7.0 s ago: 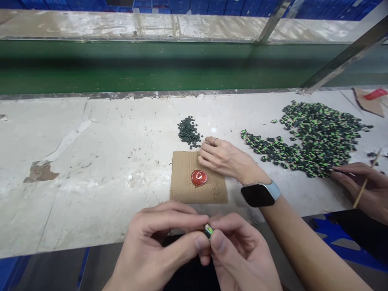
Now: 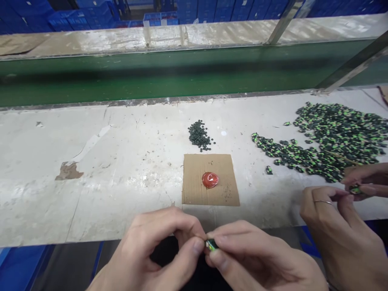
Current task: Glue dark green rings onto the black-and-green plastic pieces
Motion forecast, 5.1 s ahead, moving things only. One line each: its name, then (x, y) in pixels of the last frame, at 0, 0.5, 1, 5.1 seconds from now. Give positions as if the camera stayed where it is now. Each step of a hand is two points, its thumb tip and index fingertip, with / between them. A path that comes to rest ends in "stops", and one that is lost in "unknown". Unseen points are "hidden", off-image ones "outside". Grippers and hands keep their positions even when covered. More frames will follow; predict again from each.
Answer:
black-and-green plastic piece: (211, 244) (210, 242) (213, 233) hidden
left hand: (194, 233)/(202, 246) (193, 233)/(199, 253) (196, 225)/(208, 224) unknown

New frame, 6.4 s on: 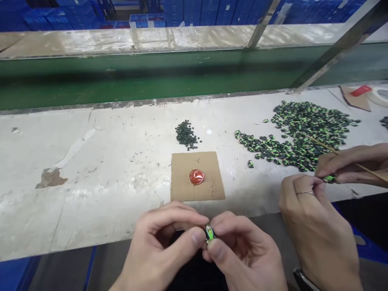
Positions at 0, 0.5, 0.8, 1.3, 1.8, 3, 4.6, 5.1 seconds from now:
black-and-green plastic piece: (209, 234) (210, 235) (211, 234) (210, 233) (211, 231) (208, 236) (198, 232) (196, 234)
left hand: (210, 229)/(209, 228) (210, 226)/(207, 227) (210, 225)/(208, 226) (208, 227)/(208, 226) (208, 227)/(209, 226) (202, 232)/(206, 237) (195, 229)/(196, 234) (192, 231)/(197, 233)
right hand: (215, 239)/(221, 225) (278, 201)/(274, 179) (299, 196)/(264, 181) (227, 239)/(250, 221) (209, 242)/(220, 234) (270, 237)/(270, 217) unknown

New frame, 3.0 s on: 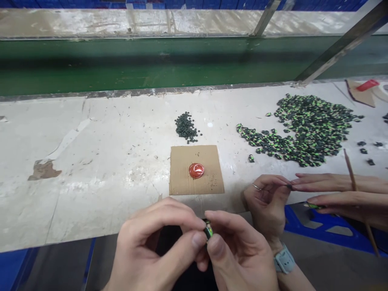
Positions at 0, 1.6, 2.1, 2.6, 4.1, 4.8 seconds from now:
black-and-green plastic piece: (208, 230) (199, 227) (197, 229) (201, 229) (201, 230) (213, 200)
left hand: (203, 227)/(208, 233) (196, 224)/(197, 229) (192, 226)/(198, 228) (190, 225)/(196, 230) (192, 214)/(198, 226) (179, 202)/(185, 203)

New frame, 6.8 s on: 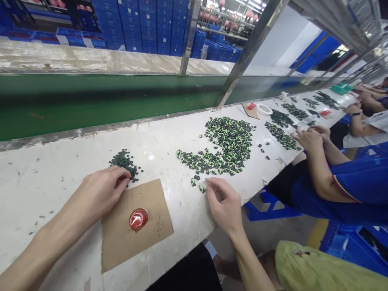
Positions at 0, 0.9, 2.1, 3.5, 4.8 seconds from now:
black-and-green plastic piece: (202, 188) (202, 189) hidden hidden (81, 163)
left hand: (126, 179)/(127, 183) (183, 179)/(180, 177) (194, 186)/(198, 188) (87, 156)/(82, 160) (84, 233)/(97, 198)
right hand: (207, 184)/(204, 182) (203, 185)/(202, 186) (197, 176)/(198, 184) (208, 188)/(210, 189) unknown

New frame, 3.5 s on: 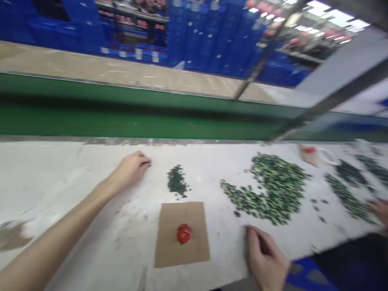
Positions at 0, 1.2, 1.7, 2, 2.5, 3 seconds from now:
left hand: (159, 162)/(153, 163) (147, 221)/(160, 198) (157, 222)/(164, 209) (166, 228)/(171, 218) (187, 207)/(189, 200) (192, 187)/(193, 188)

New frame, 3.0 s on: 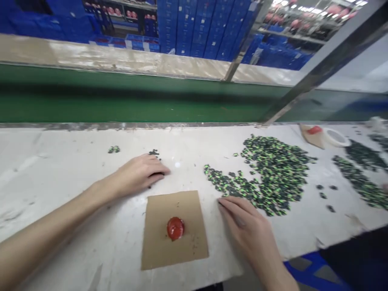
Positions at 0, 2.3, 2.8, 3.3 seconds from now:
small dark green ring: hidden (121, 276) outside outside
left hand: (162, 174)/(167, 176) (123, 277)/(117, 268) outside outside

